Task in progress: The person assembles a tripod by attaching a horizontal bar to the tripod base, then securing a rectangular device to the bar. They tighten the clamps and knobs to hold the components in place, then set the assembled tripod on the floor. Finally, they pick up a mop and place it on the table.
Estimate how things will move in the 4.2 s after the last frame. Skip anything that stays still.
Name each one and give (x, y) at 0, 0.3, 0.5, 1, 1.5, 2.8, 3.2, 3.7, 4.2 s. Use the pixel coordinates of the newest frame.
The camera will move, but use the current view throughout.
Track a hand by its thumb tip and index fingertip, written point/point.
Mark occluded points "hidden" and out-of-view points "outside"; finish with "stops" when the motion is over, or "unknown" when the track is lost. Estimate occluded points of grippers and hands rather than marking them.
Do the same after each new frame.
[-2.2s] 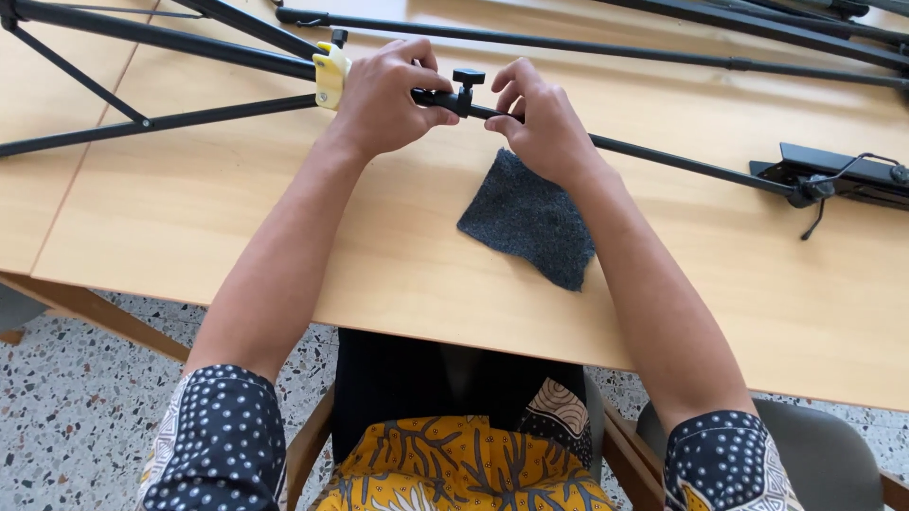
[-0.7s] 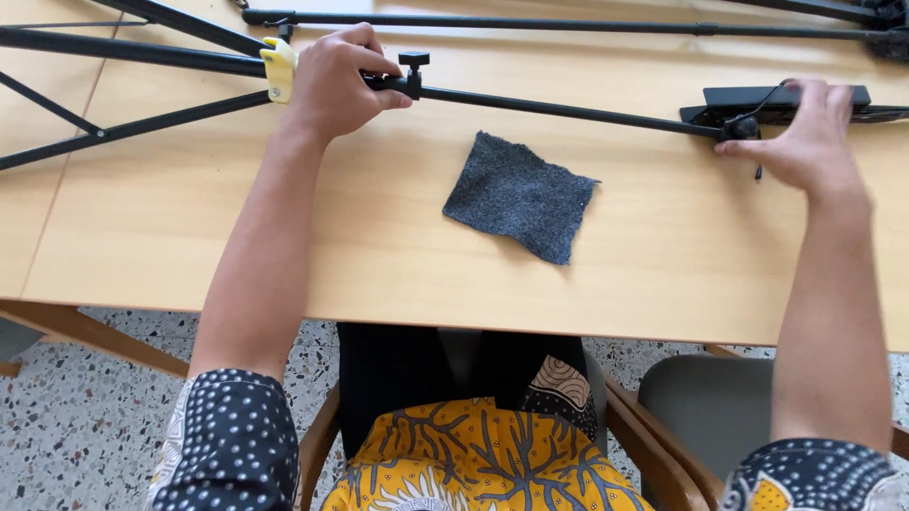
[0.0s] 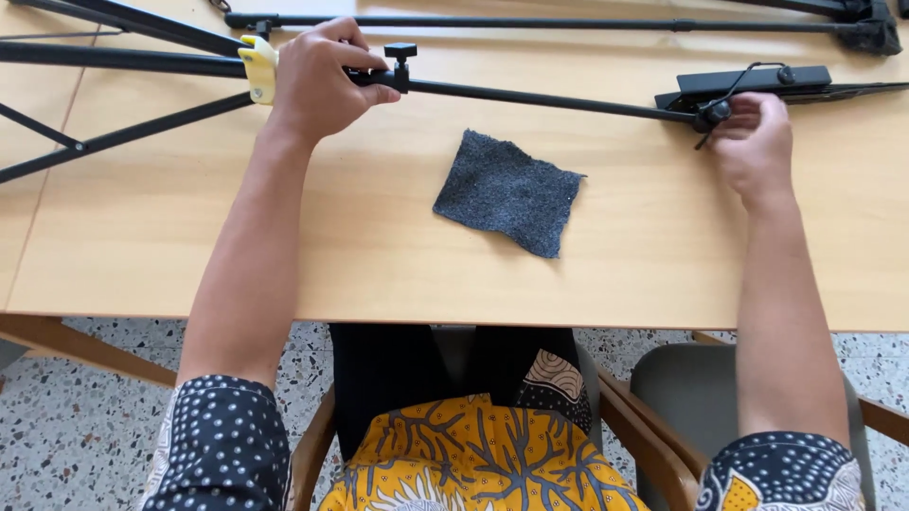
black folding tripod stand with yellow clamp: (399, 81) (398, 80) (405, 87) (431, 96) (462, 120) (466, 122) (473, 122) (468, 125) (463, 119)
left hand: (402, 96)/(387, 68) (401, 94)/(387, 65) (407, 98)/(392, 71) (429, 106)/(416, 82) (459, 130)/(448, 110) (466, 133)/(454, 112) (471, 134)/(459, 113) (462, 110)/(447, 118) (465, 101)/(445, 110)
right hand: (712, 131)/(732, 103) (699, 134)/(737, 64) (677, 126)/(689, 76) (602, 134)/(618, 110) (534, 153)/(523, 112) (520, 161)/(533, 81) (502, 155)/(518, 79) (550, 125)/(561, 93) (548, 118)/(561, 88)

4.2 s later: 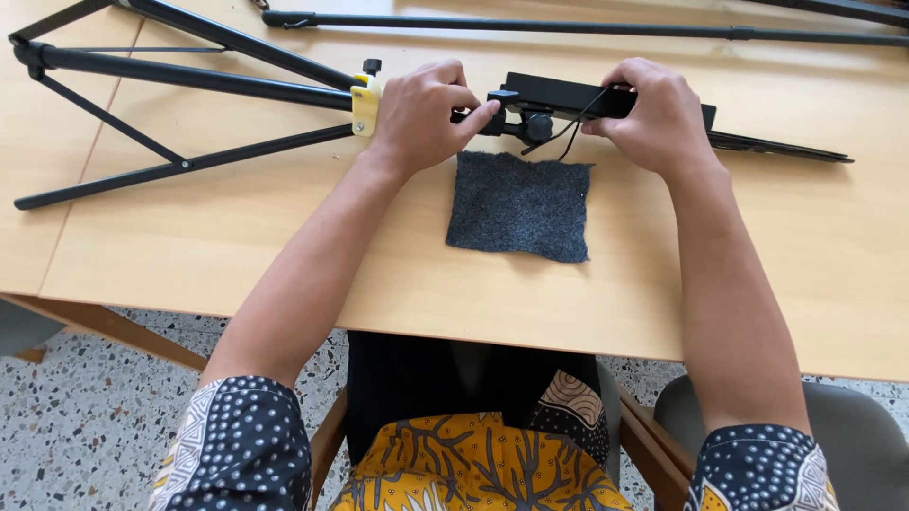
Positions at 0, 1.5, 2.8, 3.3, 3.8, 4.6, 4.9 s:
left hand: (497, 106)/(476, 114) (476, 80)/(469, 83) (491, 137)/(474, 96) (489, 135)/(471, 96) stops
right hand: (585, 127)/(601, 95) (592, 130)/(611, 98) (613, 124)/(624, 97) (615, 135)/(629, 94) (510, 85)/(503, 73) (498, 89)/(493, 70) (498, 89)/(497, 81)

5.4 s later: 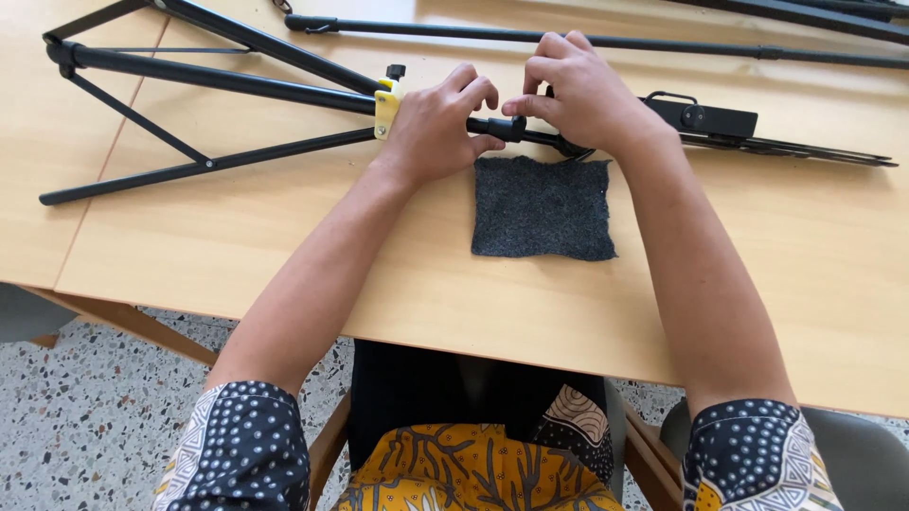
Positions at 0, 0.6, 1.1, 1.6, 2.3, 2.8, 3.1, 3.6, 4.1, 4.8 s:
left hand: (504, 147)/(483, 107) (503, 144)/(485, 107) (504, 138)/(483, 109) (501, 126)/(472, 99) (498, 126)/(469, 100) (502, 136)/(476, 107) (502, 139)/(474, 109) (501, 143)/(482, 93) (509, 145)/(489, 86) (508, 143)/(486, 86)
right hand: (505, 111)/(529, 104) (503, 97)/(536, 102) (515, 84)/(537, 95) (554, 128)/(533, 93) (522, 106)/(508, 78) (524, 108)/(497, 103) (526, 108)/(500, 102) (506, 101)/(526, 104) (510, 87)/(540, 94) (511, 92)/(535, 101)

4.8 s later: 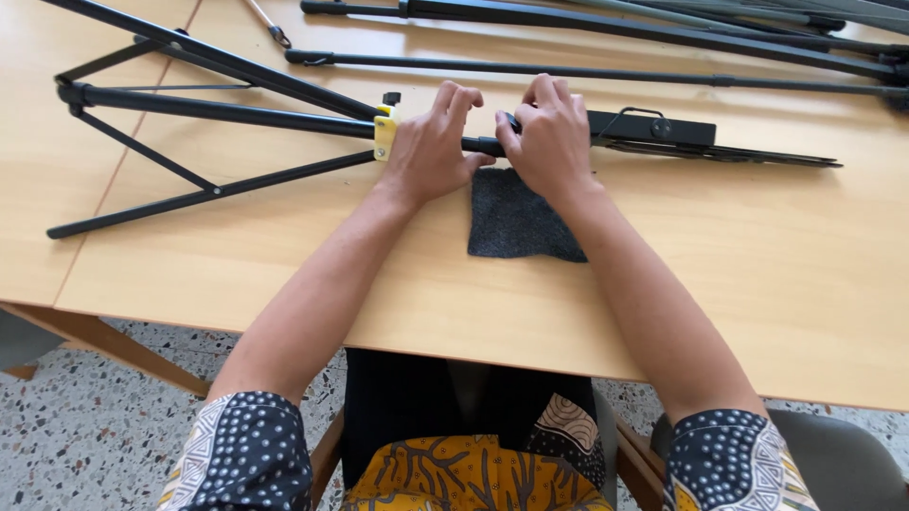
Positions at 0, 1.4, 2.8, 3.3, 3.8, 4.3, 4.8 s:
black folding tripod stand with yellow clamp: (500, 146) (496, 145) (499, 132) (488, 144) (490, 147) (492, 150) (513, 115)
left hand: (496, 161)/(475, 109) (482, 149)/(470, 132) (486, 142)/(472, 125) (473, 153)/(469, 138) (480, 157)/(460, 139) (475, 160)/(462, 142) (503, 123)/(480, 112)
right hand: (497, 115)/(519, 123) (555, 101)/(569, 71) (503, 121)/(513, 90) (489, 119)/(504, 80) (630, 158)/(619, 105) (606, 161)/(612, 115) (572, 134)/(594, 131)

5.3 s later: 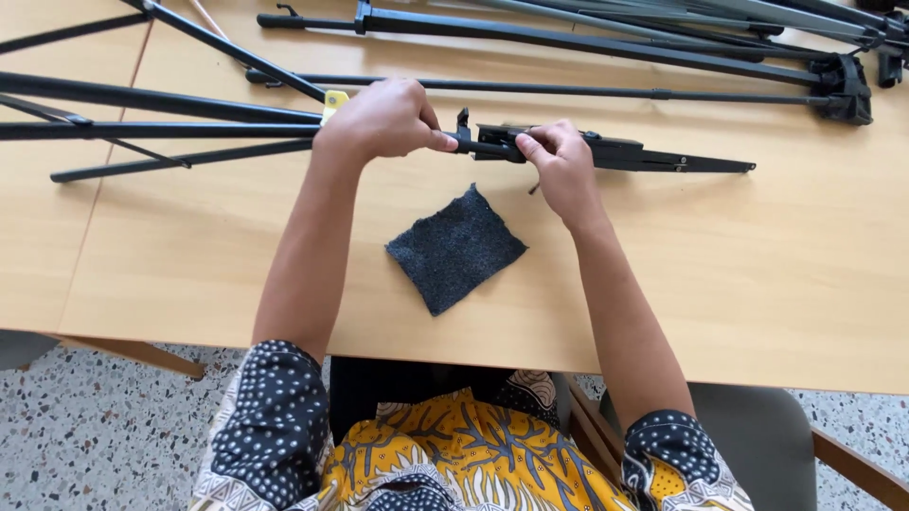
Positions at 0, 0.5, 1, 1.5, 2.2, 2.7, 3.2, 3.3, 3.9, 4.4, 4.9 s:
right hand: (519, 134)/(526, 138) (515, 143)/(513, 141) (506, 136)/(538, 130) (505, 141)/(505, 139) (494, 135)/(507, 136) (501, 141)/(514, 131) (529, 139)/(511, 139) (526, 139)/(510, 146) (517, 149)/(508, 147) (506, 146)/(507, 148) (540, 155)/(531, 136)

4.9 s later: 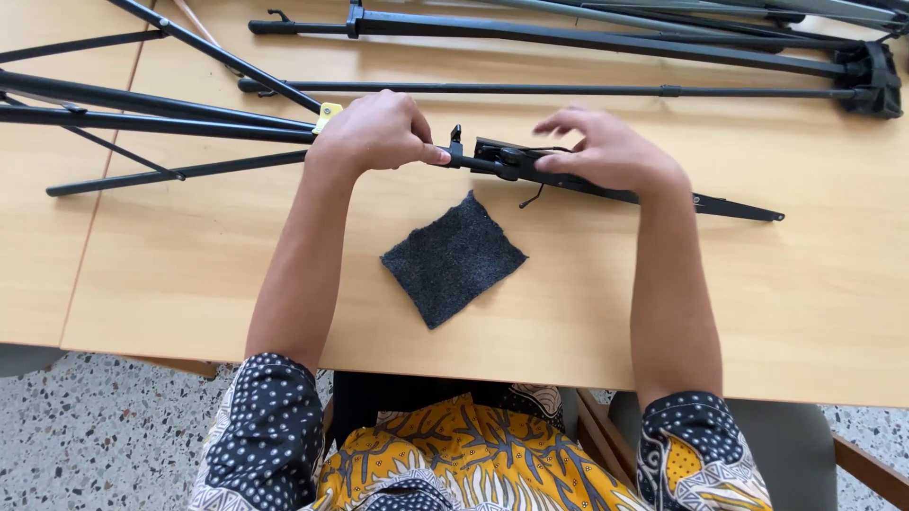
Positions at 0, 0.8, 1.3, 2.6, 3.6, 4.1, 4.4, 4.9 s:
black folding tripod stand with yellow clamp: (456, 156) (455, 156) (455, 156) (454, 162) (456, 175) (427, 159) (426, 155) (427, 150)
left hand: (447, 160)/(420, 164) (447, 161)/(419, 166) (447, 161)/(420, 165) (448, 165)/(419, 170) (446, 170)/(415, 183) (482, 196)/(475, 141) (485, 208)/(487, 167) (495, 200)/(494, 162)
right hand: (540, 160)/(531, 139) (569, 150)/(537, 144) (559, 150)/(542, 162) (504, 158)/(495, 161) (528, 215)/(522, 186) (606, 212)/(596, 160) (636, 213)/(605, 175) (627, 212)/(603, 174)

